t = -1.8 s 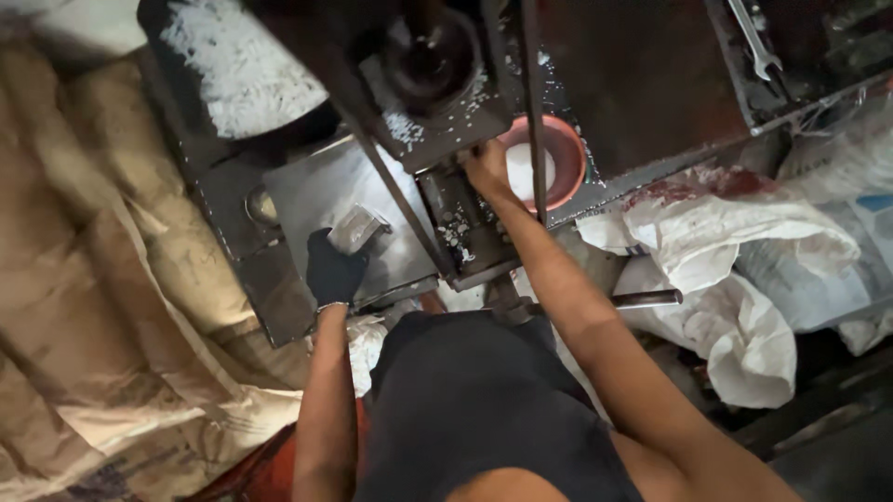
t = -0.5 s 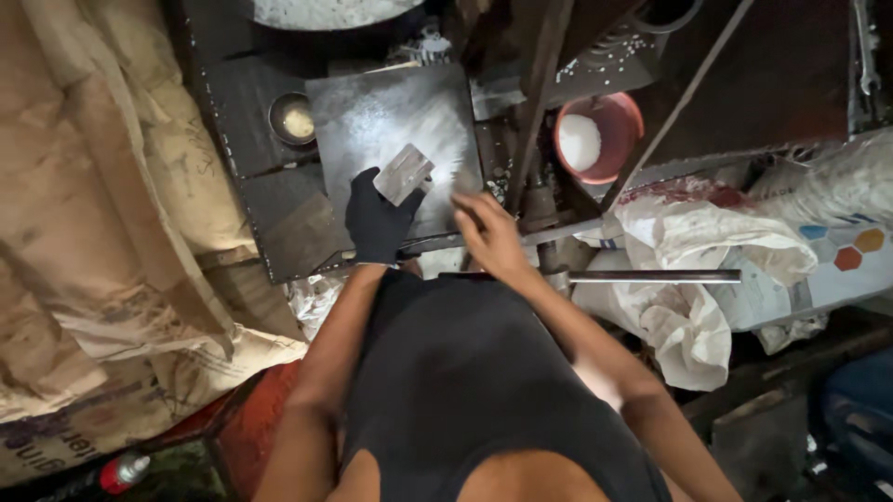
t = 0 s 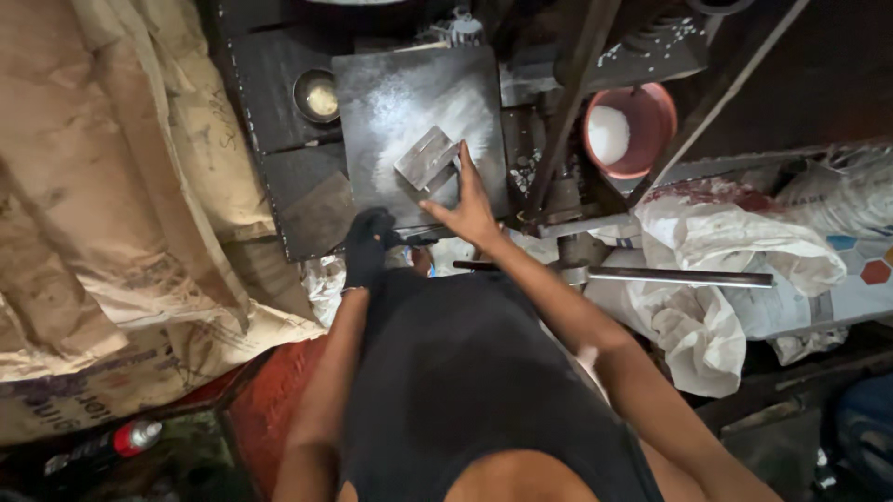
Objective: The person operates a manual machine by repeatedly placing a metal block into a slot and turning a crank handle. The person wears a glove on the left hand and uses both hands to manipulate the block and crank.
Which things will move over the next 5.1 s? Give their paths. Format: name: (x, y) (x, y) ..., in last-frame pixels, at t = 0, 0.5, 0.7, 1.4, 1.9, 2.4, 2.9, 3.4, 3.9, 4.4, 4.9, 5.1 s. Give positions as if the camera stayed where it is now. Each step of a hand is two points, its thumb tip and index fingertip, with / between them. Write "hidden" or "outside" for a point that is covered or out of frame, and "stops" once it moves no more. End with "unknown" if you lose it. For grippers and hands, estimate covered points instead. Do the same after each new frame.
metal mold block with pins: (426, 158) (428, 150) (428, 150) (428, 150) (418, 150) (440, 164) (500, 164) (466, 173) (419, 151) (405, 147) (419, 162) (419, 162)
flat metal mold plate: (442, 173) (451, 181) (460, 182) hidden hidden hidden hidden hidden hidden hidden hidden hidden
white molded plastic piece: hidden hidden hidden hidden hidden hidden hidden hidden (427, 166) (432, 167) (440, 23) hidden
left hand: (384, 219)/(385, 213) (426, 237)/(415, 207) (465, 203)/(447, 174) (506, 91)/(498, 83) (425, 189)/(399, 113) (422, 136)/(432, 132) (482, 192)/(479, 126) (443, 201)/(447, 128) (394, 125)/(394, 117) (360, 120)/(373, 116) (412, 223)/(373, 167) (429, 209)/(374, 154)
right hand: (424, 201)/(465, 139) (431, 206)/(470, 146) (466, 220)/(481, 182) (580, 167)/(584, 164) (578, 166)/(582, 164) (580, 167)/(582, 165) (582, 171)/(585, 168) (571, 191)/(573, 182) (428, 168)/(430, 170) (450, 176)/(444, 180) (464, 70)/(454, 77) (428, 64)/(416, 26)

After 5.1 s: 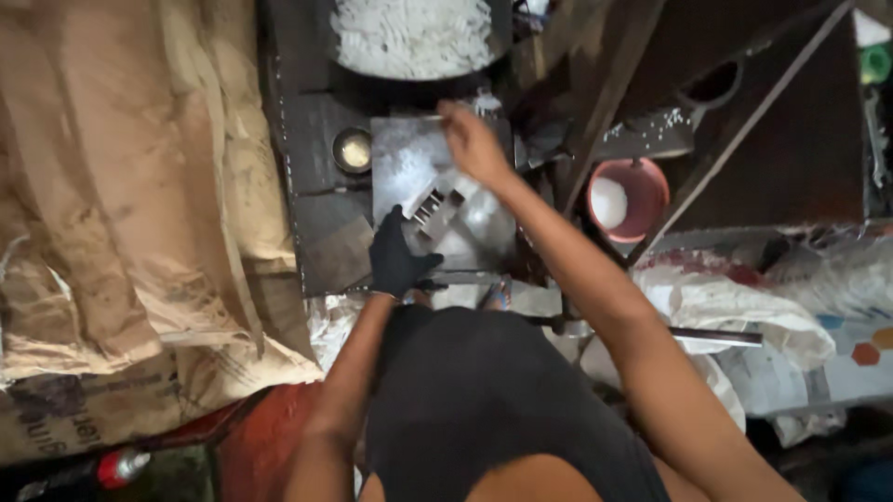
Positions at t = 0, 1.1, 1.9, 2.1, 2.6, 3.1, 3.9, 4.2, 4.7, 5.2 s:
metal mold block with pins: (434, 213) (434, 213) (434, 213) (432, 202) (433, 199) (504, 142) (525, 150) (505, 147) stops
flat metal mold plate: hidden hidden (472, 222) (462, 212) (443, 208) hidden hidden hidden hidden hidden
steel crank handle bar: (569, 325) (569, 325) (569, 325) (569, 325) (569, 325) (569, 325) (569, 325) (569, 325) (538, 315) (547, 317)
left hand: (439, 258)/(396, 207) (518, 177)/(510, 159) (449, 254)/(434, 236) (414, 221)/(403, 206) (442, 225)/(418, 192) (503, 163)/(486, 127) (529, 159)/(521, 143) (489, 167)/(492, 161) (451, 242)/(451, 235) (454, 336)/(452, 328)
right hand: (448, 138)/(441, 110) (583, 232)/(587, 238) (476, 242)/(495, 209) (446, 226)/(472, 197) (510, 244)/(505, 235) (562, 219)/(565, 218) (567, 218)/(570, 231) (571, 234)/(574, 234) (554, 303)/(556, 290) (715, 301)/(690, 287)

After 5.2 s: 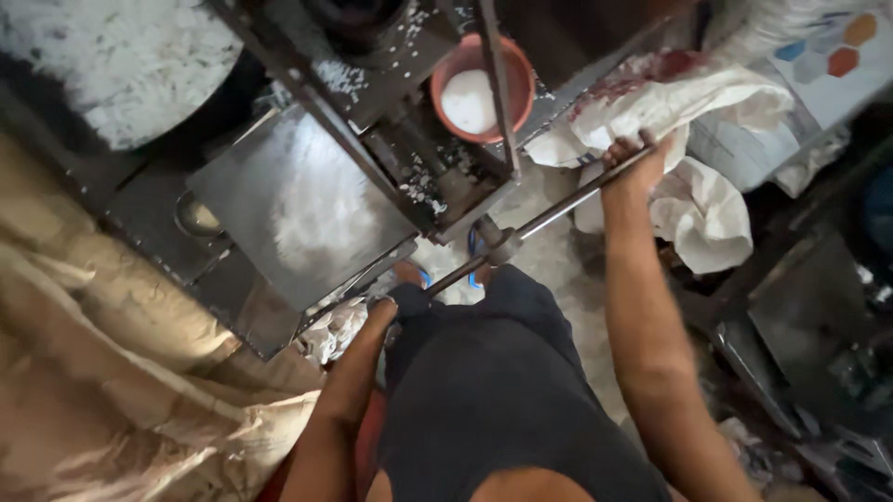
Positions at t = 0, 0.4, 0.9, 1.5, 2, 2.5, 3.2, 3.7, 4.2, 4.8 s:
steel crank handle bar: (502, 247) (498, 248) (526, 230) (526, 245) (526, 245) (526, 245) (526, 245) (526, 245) (520, 236) (514, 239)
left hand: (428, 310)/(425, 300) (424, 321)/(412, 313) (438, 202)/(423, 185) (431, 173)/(431, 174) (428, 172)/(434, 175) (430, 172)/(435, 173) (426, 172)/(433, 177) (435, 181)/(426, 178) (446, 301)/(427, 299) (438, 308)/(421, 309)
right hand: (661, 140)/(631, 136) (655, 120)/(631, 139) (668, 80)/(647, 98) outside outside outside outside outside unknown

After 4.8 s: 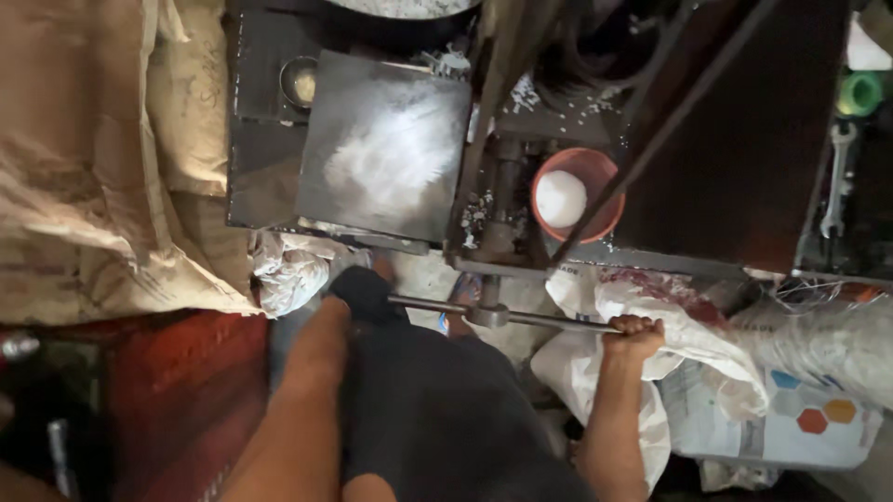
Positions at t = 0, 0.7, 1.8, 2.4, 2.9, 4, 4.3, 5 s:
metal mold block with pins: (481, 128) (481, 128) hidden (434, 142) (380, 173) (372, 169) (368, 170) (378, 176)
left hand: (389, 311)/(375, 300) (410, 305)/(402, 298) (485, 169)/(477, 146) (431, 167)/(421, 130) (375, 200)/(356, 161) (371, 192)/(351, 153) (380, 188)/(348, 154) (330, 225)/(336, 222)
right hand: (665, 320)/(650, 326) (445, 352)/(430, 353) (548, 166)/(546, 162) (526, 167)/(527, 161) (526, 158)/(534, 157) (551, 172)/(546, 176) (584, 196)/(596, 196) (358, 205)/(416, 170)

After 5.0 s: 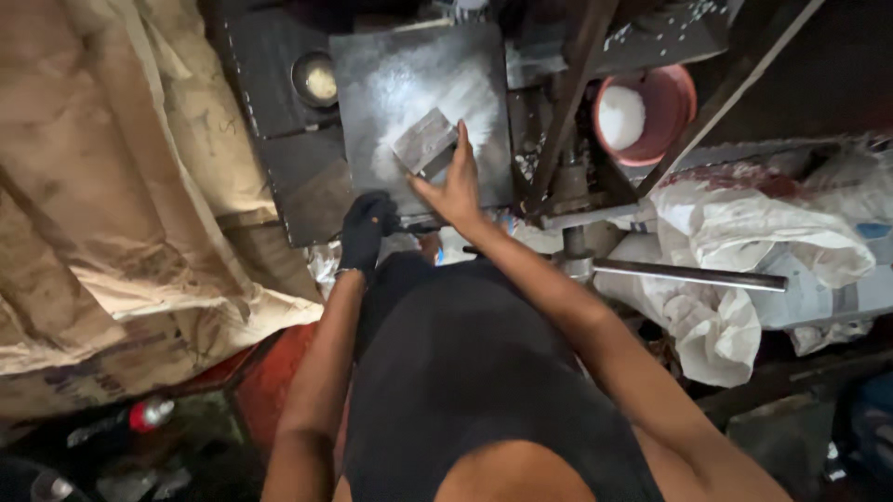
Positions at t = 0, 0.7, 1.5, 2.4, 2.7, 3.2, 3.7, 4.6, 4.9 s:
metal mold block with pins: (424, 141) (416, 137) (426, 133) (460, 139) (472, 162) (449, 162) (439, 156) (423, 145) (423, 140)
flat metal mold plate: (440, 159) (469, 142) hidden hidden hidden hidden hidden hidden hidden
left hand: (383, 207)/(387, 201) (473, 161)/(458, 141) (447, 99)/(438, 91) (458, 173)/(454, 118) (470, 182)/(479, 124) (436, 196)/(447, 122) (473, 175)/(471, 129) (420, 103)/(416, 100) (413, 105)/(407, 103)
right hand: (411, 179)/(463, 121) (534, 192)/(535, 180) (595, 160)/(598, 156) (597, 163)/(606, 186) (598, 159)/(608, 182) (586, 176)/(594, 170) (483, 172)/(480, 165) (465, 181)/(463, 184) (429, 153)/(428, 163)

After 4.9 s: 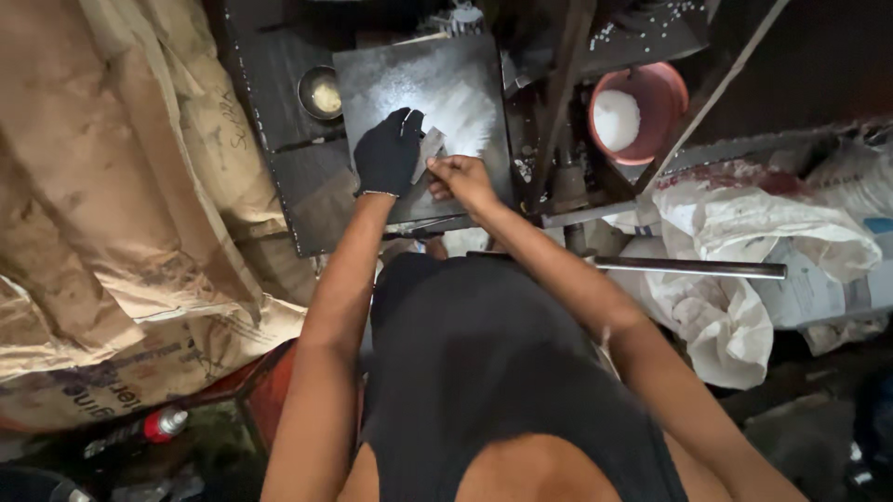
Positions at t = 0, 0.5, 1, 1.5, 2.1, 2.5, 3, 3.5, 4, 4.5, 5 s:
metal mold block with pins: (424, 149) (412, 145) (422, 160) (401, 153) (426, 161) (426, 161) (426, 161) (420, 143) (457, 97) (500, 54) (516, 52)
flat metal mold plate: hidden hidden hidden hidden hidden hidden (459, 168) (444, 150) (472, 108) hidden hidden
left hand: (414, 116)/(409, 114) (384, 129)/(384, 118) (430, 201)/(382, 151) (416, 164)/(396, 153) (503, 163)/(492, 137) (512, 107)/(500, 94) (447, 202)/(433, 181) (426, 172)/(404, 135) (460, 136)/(443, 89) (502, 86)/(480, 60) (524, 86)/(515, 60)
right hand: (431, 161)/(430, 171) (454, 180)/(448, 185) (443, 46)/(435, 27) (422, 131)/(407, 122) (608, 178)/(607, 171) (581, 173)/(593, 189) (480, 197)/(494, 158) (439, 160)/(453, 137) (579, 162)/(582, 156) (576, 164)/(579, 161) (572, 166)/(575, 167)

